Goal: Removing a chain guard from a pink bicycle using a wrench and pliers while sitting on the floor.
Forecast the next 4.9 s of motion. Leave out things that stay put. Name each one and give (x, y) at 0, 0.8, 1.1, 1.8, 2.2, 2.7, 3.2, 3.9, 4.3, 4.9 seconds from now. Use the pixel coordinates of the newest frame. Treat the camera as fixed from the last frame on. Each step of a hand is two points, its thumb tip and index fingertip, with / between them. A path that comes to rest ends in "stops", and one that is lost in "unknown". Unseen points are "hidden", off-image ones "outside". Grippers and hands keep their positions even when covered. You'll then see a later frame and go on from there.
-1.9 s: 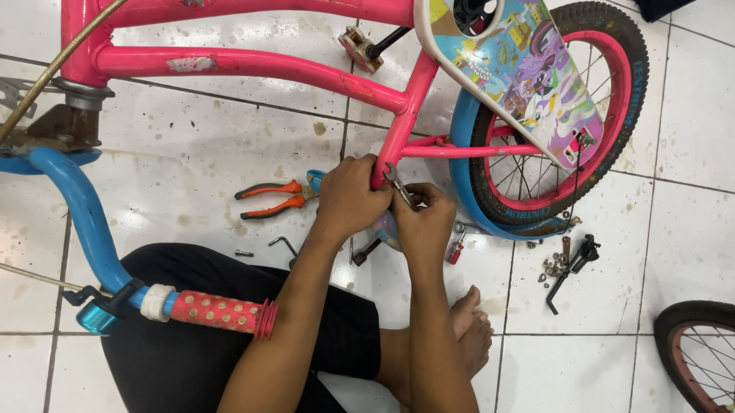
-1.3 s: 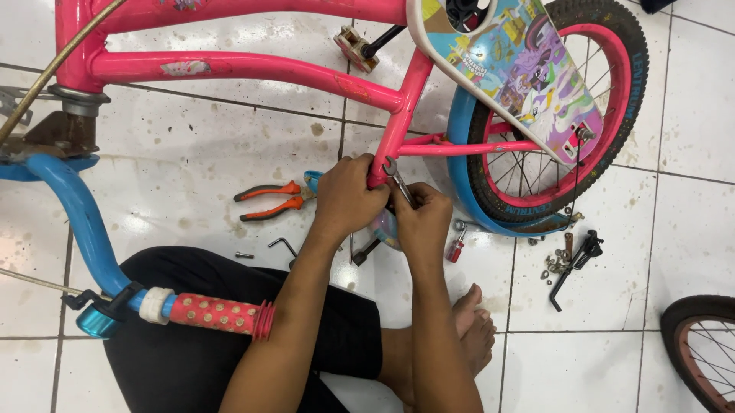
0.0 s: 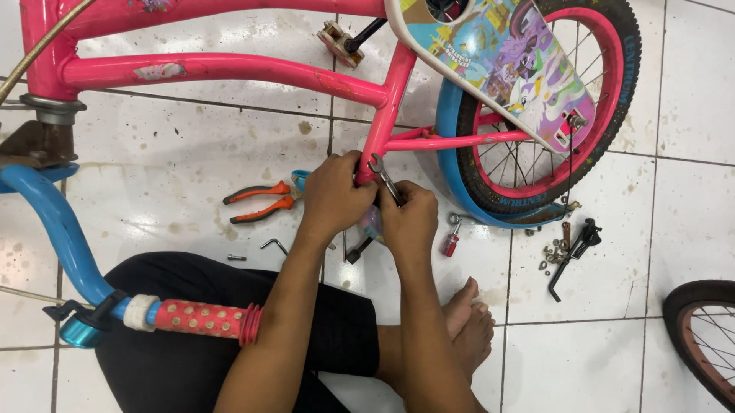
small silver open-end wrench: (386, 180) (385, 180) (391, 183) (382, 179) (383, 179) (424, 170) (414, 182) (397, 196) hidden hidden
left hand: (370, 187)/(366, 179) (369, 186)/(365, 178) (367, 189)/(364, 182) (366, 187)/(363, 182) (364, 182)/(362, 180) (363, 181)/(363, 178) (376, 188)/(362, 172) (378, 184)/(359, 165) stops
right hand: (385, 187)/(385, 196) (382, 187)/(383, 194) (382, 183)/(387, 196) (376, 185)/(380, 191) (376, 183)/(379, 188) (417, 182)/(408, 181) (407, 203)/(402, 201) (425, 183)/(415, 182) (379, 162)/(377, 165) (367, 162)/(375, 157)

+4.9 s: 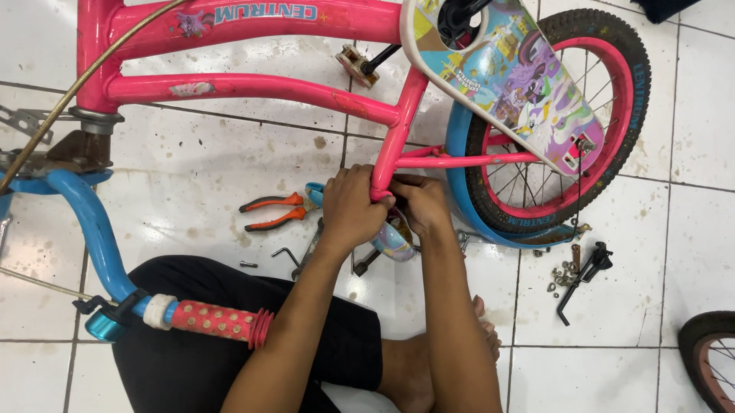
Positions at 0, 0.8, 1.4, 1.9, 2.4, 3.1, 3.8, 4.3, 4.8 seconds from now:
silver seat clamp bolt: hidden hidden (416, 193) (433, 223) (478, 247) (524, 271) (526, 276) (542, 293) (542, 293)
left hand: (392, 203)/(377, 180) (393, 202)/(377, 178) (387, 200)/(381, 171) (465, 261)/(487, 214) (572, 344)/(597, 316) (586, 313)/(592, 294) (577, 316)/(582, 286) (523, 331)/(536, 332) (407, 240)/(381, 229)
right hand: (384, 180)/(391, 175) (390, 181)/(394, 178) (427, 188)/(419, 179) (468, 233)/(450, 216) (559, 289)/(558, 268) (583, 301)/(580, 285) (593, 307)/(594, 291) (577, 316)/(567, 295) (423, 199)/(439, 185)

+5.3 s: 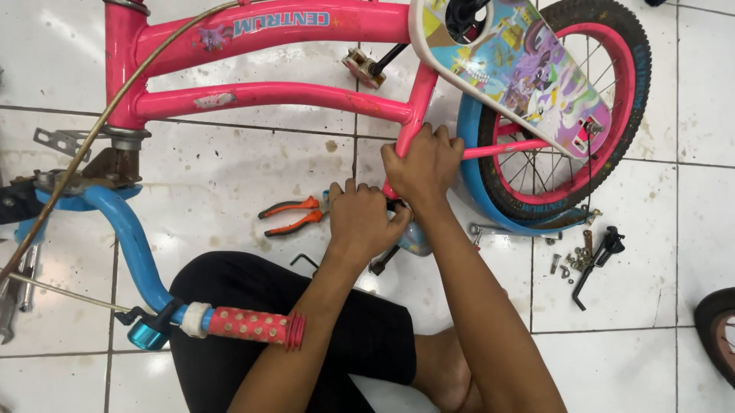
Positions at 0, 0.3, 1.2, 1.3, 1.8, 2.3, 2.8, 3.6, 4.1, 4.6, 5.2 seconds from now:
pink children's bicycle: (348, 100) (350, 100) (348, 95) (347, 94) (343, 95) (345, 96) (344, 93) (336, 118) (337, 101) (337, 97) (331, 91)
colorful bicycle saddle with metal post: (385, 220) (388, 228) (387, 240) (386, 237) (390, 243) (390, 250) (388, 254) (390, 284) (382, 273) (377, 276) (377, 284)
left hand: (399, 212)/(376, 211) (397, 217)/(373, 221) (399, 225)/(373, 235) (401, 224)/(379, 231) (400, 230)/(381, 243) (391, 234)/(372, 250) (390, 231)/(378, 236) (408, 223)/(414, 182) (355, 109)/(359, 111) (357, 108)/(360, 114) (352, 109)/(355, 100)
right hand: (387, 148)/(412, 144) (386, 148)/(414, 142) (389, 142)/(408, 146) (386, 137)/(407, 144) (389, 137)/(406, 142) (386, 139)/(405, 142) (387, 135)/(408, 135) (411, 232)/(435, 228) (386, 243)/(383, 229) (362, 276)/(374, 255) (366, 286)/(372, 265)

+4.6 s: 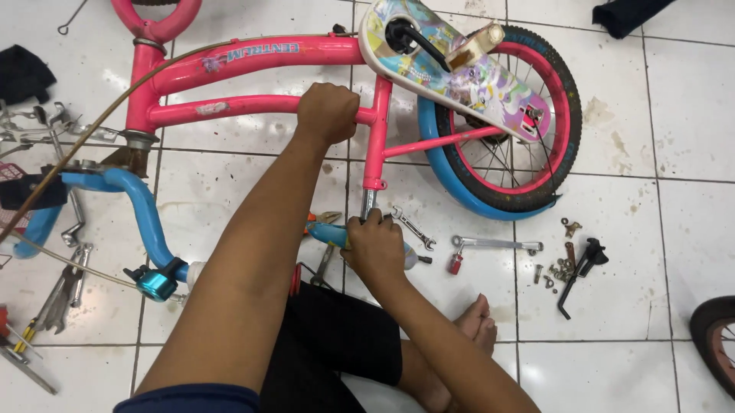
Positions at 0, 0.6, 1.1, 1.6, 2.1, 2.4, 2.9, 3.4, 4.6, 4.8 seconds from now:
colorful bicycle saddle with metal post: (363, 242) (363, 247) (358, 253) (356, 249) (371, 249) (364, 243) (369, 229) (376, 229) stops
left hand: (337, 114)/(340, 117) (334, 115)/(335, 109) (310, 121)/(309, 109) (420, 391)/(437, 361) (351, 178)/(345, 178) (387, 139)/(383, 146) (378, 135)/(385, 137) (379, 130)/(383, 136) (383, 125)/(385, 133) (386, 126)/(385, 133)
right hand: (352, 246)/(360, 227) (355, 252)/(358, 233) (343, 268)/(359, 241) (348, 263)/(358, 242) (357, 259)/(368, 234) (358, 252)/(366, 231) (361, 239)/(400, 199) (399, 218)/(402, 209) (379, 206)/(378, 190) (390, 248)/(380, 187)

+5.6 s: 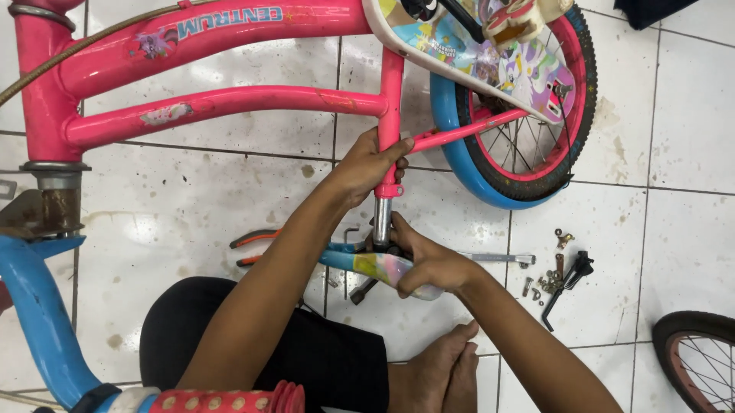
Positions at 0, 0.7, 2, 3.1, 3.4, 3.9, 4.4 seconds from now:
pink children's bicycle: (318, 99) (312, 102) (315, 101) (305, 97) (303, 103) (300, 97) (295, 91)
colorful bicycle saddle with metal post: (379, 267) (375, 274) (363, 285) (372, 359) (416, 330) (455, 309) outside
left hand: (412, 141)/(403, 145) (410, 145)/(398, 146) (408, 153)/(398, 152) (395, 149)/(393, 147) (393, 157)/(392, 149) (388, 154)/(383, 144) (367, 186)/(362, 148)
right hand: (405, 297)/(374, 229) (403, 304)/(364, 240) (363, 312)/(371, 260) (354, 405)/(360, 329) (418, 361)/(413, 312) (450, 356)/(451, 283) outside

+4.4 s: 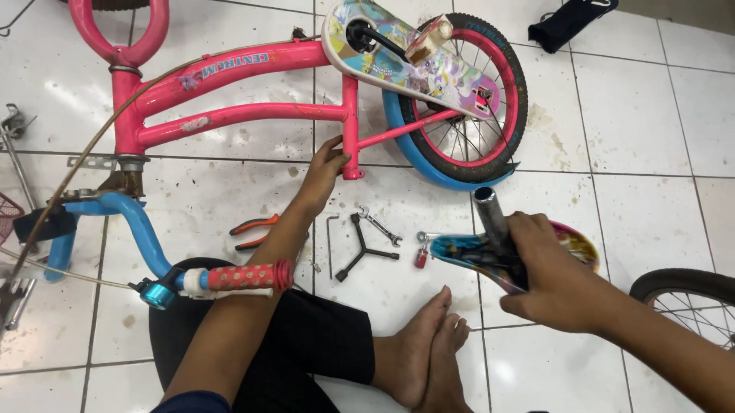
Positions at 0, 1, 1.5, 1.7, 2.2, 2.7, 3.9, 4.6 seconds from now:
colorful bicycle saddle with metal post: (511, 255) (473, 245) (478, 235) (476, 240) (472, 256) (527, 250) (572, 300) (569, 326)
left hand: (350, 154)/(345, 137) (303, 246)/(296, 245) (296, 366)/(303, 310) (307, 362)/(289, 353) (456, 282)/(453, 213) (523, 266)/(510, 233) (545, 287)/(548, 270) (380, 310)/(389, 291)
right hand: (507, 306)/(498, 242) (463, 283)/(464, 225) (470, 267)/(476, 207) (468, 273)/(470, 211) (479, 290)/(473, 228) (561, 276)/(560, 224) (606, 323)/(606, 295) (579, 279)/(580, 240)

